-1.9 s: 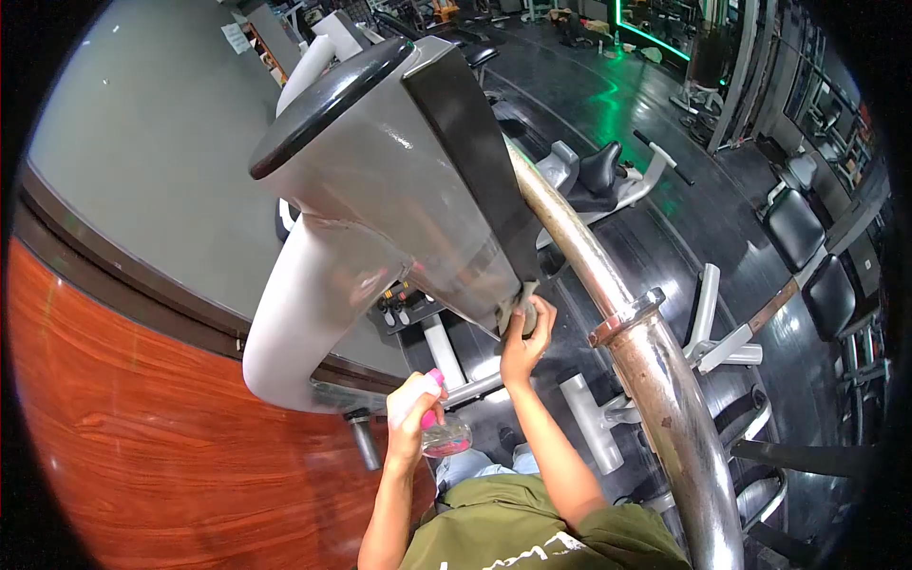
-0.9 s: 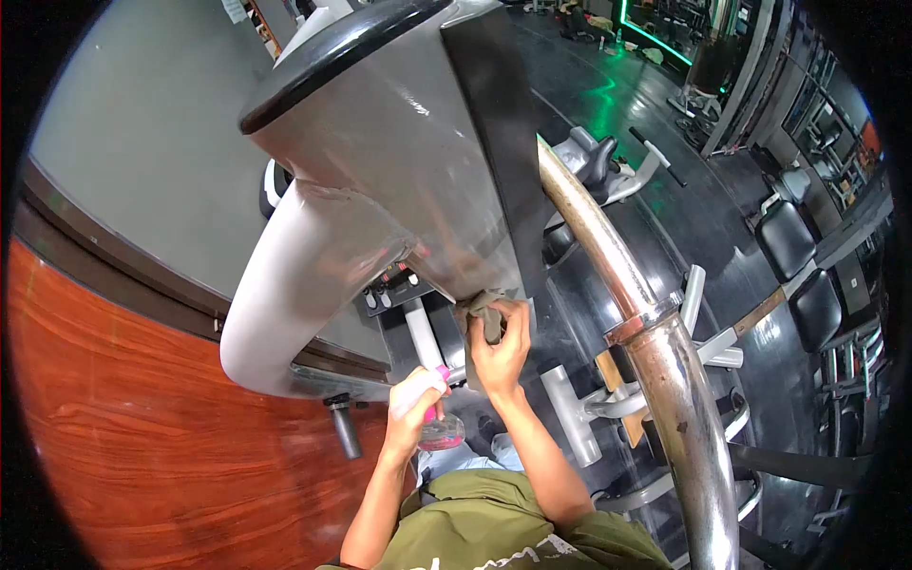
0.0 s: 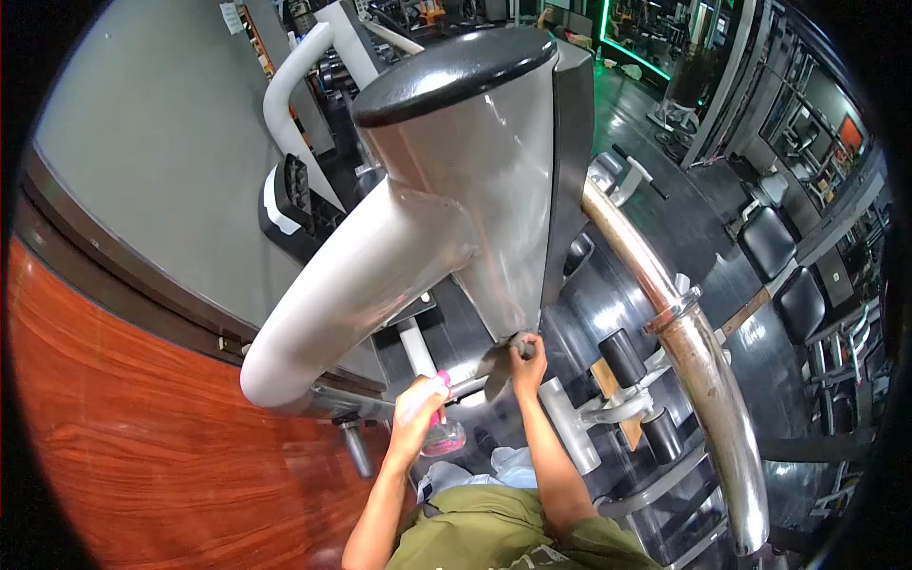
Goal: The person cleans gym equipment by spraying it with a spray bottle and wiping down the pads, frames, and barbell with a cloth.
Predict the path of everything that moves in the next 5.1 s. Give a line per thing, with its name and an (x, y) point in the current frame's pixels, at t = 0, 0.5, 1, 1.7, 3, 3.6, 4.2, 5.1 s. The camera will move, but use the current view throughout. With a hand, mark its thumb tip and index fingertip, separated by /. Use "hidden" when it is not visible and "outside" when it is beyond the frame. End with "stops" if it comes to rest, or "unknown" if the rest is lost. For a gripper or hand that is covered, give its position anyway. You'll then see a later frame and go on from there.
clear spray bottle with pink nozzle: (437, 420) (444, 423) (449, 390) (517, 215) (485, 312) (479, 349) (487, 390) (490, 403)
grey-beige cleaning cloth: (503, 362) (521, 348) (539, 345) (579, 324) (573, 238) (563, 259) (553, 294) (537, 329)
left hand: (442, 389)/(446, 390) (450, 393)/(455, 394) (471, 375)/(468, 373) (562, 167)/(525, 192) (533, 302)/(520, 278) (523, 339)/(513, 325) (506, 375)/(508, 378) (496, 378)/(501, 384)
right hand: (514, 343)/(523, 336) (535, 321)/(544, 310) (558, 331)/(565, 312) (591, 295)/(612, 257) (563, 228)/(586, 207) (557, 251)/(576, 232) (551, 284)/(564, 269) (540, 314)/(546, 310)

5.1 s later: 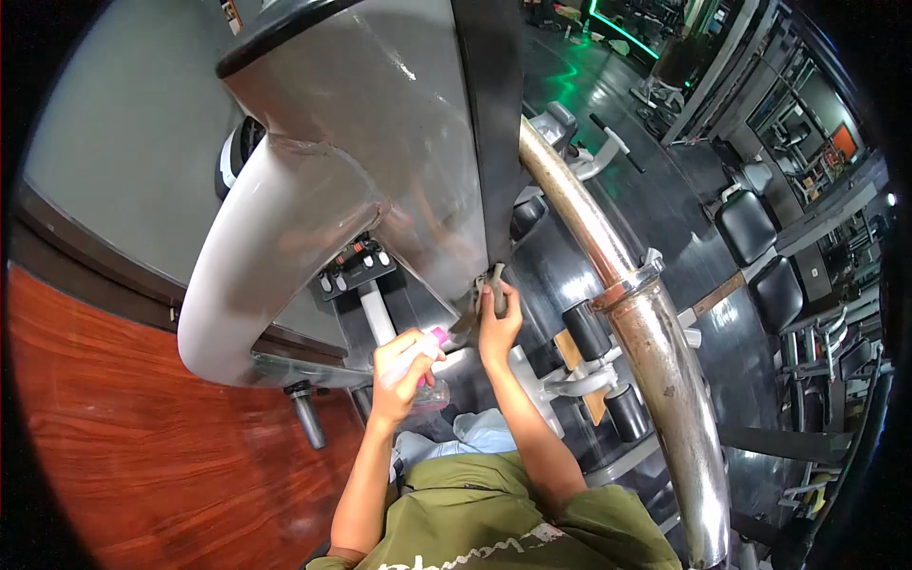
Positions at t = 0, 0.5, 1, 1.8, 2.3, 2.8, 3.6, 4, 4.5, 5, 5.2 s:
clear spray bottle with pink nozzle: (425, 376) (408, 405) (368, 473) outside outside outside outside (659, 549) stops
grey-beige cleaning cloth: (487, 296) (488, 298) (444, 386) outside (668, 494) (584, 418) (583, 400) (839, 293) (705, 497) (739, 307) (699, 357)
left hand: (430, 349)/(438, 356) (416, 377)/(425, 382) (367, 449)/(380, 448) outside outside outside/(622, 569) (691, 534)/(661, 541) (693, 500)/(661, 530) (702, 501)/(665, 526) (700, 503)/(666, 531) (694, 501)/(663, 530)
right hand: (490, 281)/(498, 277) (488, 285)/(496, 279) (457, 354)/(453, 343) outside (611, 533)/(578, 488) (557, 450)/(510, 400) (582, 419)/(515, 367) unknown

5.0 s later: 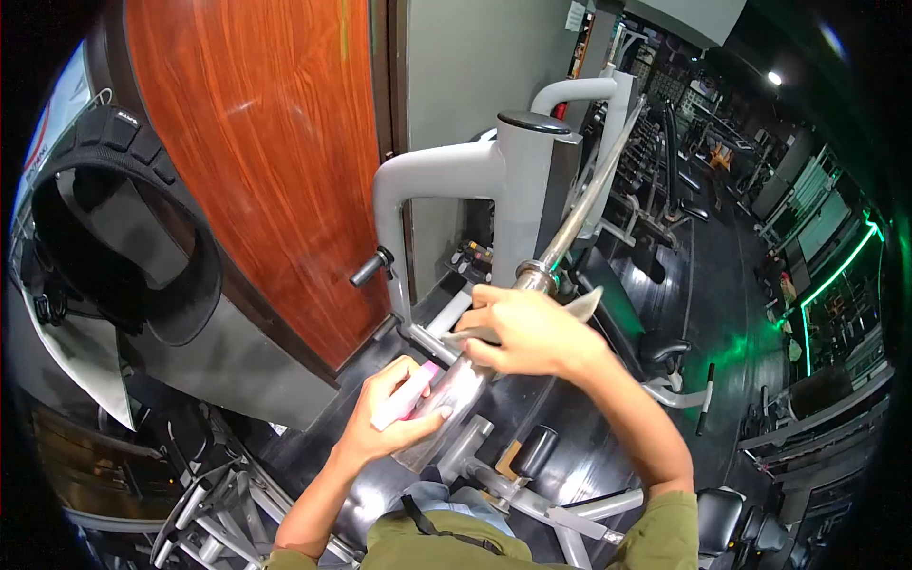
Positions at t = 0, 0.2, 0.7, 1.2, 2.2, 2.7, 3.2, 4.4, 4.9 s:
clear spray bottle with pink nozzle: (405, 398) (406, 397) (403, 393) (401, 393) (386, 413) (349, 445) (357, 432) (351, 438) (316, 442)
grey-beige cleaning cloth: (570, 313) (539, 344) (537, 325) (540, 315) (534, 331) (477, 390) (494, 404) (536, 367) (438, 376)
left hand: (449, 413)/(421, 392) (448, 413)/(421, 392) (444, 412)/(419, 392) (443, 408)/(420, 389) (423, 409)/(404, 401) (384, 460)/(373, 437) (395, 459)/(388, 429) (394, 454)/(371, 427) (349, 439)/(339, 435)
right hand: (475, 342)/(469, 329) (527, 289)/(524, 276) (549, 298)/(551, 292) (538, 313)/(537, 309) (513, 277)/(519, 276) (479, 357)/(473, 343) (491, 379)/(494, 353) (445, 368)/(449, 361) (429, 384)/(429, 375)

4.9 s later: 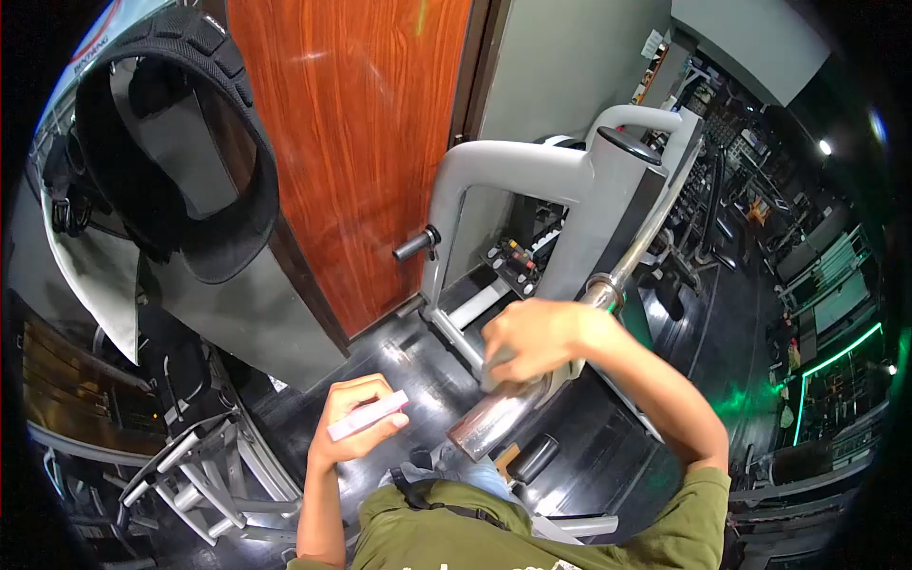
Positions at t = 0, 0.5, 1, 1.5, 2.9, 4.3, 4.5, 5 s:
clear spray bottle with pink nozzle: (368, 416) (374, 408) (419, 415) (429, 421) (374, 414) (582, 265) (588, 271) (570, 291)
grey-beige cleaning cloth: (506, 368) (519, 421) (509, 437) (473, 473) hidden (662, 285) (627, 268) (619, 268)
left hand: (407, 418)/(393, 412) (413, 409)/(397, 409) (456, 426)/(446, 421) (459, 429)/(441, 415) (377, 388)/(386, 395) (614, 266)/(585, 283) (612, 280)/(596, 280) (597, 314)/(578, 293)
right hand: (498, 374)/(493, 365) (537, 424)/(513, 416) (515, 427)/(513, 413) (485, 456)/(476, 455) (455, 444)/(464, 435) (659, 271)/(656, 256) (630, 273)/(628, 260) (631, 272)/(625, 265)

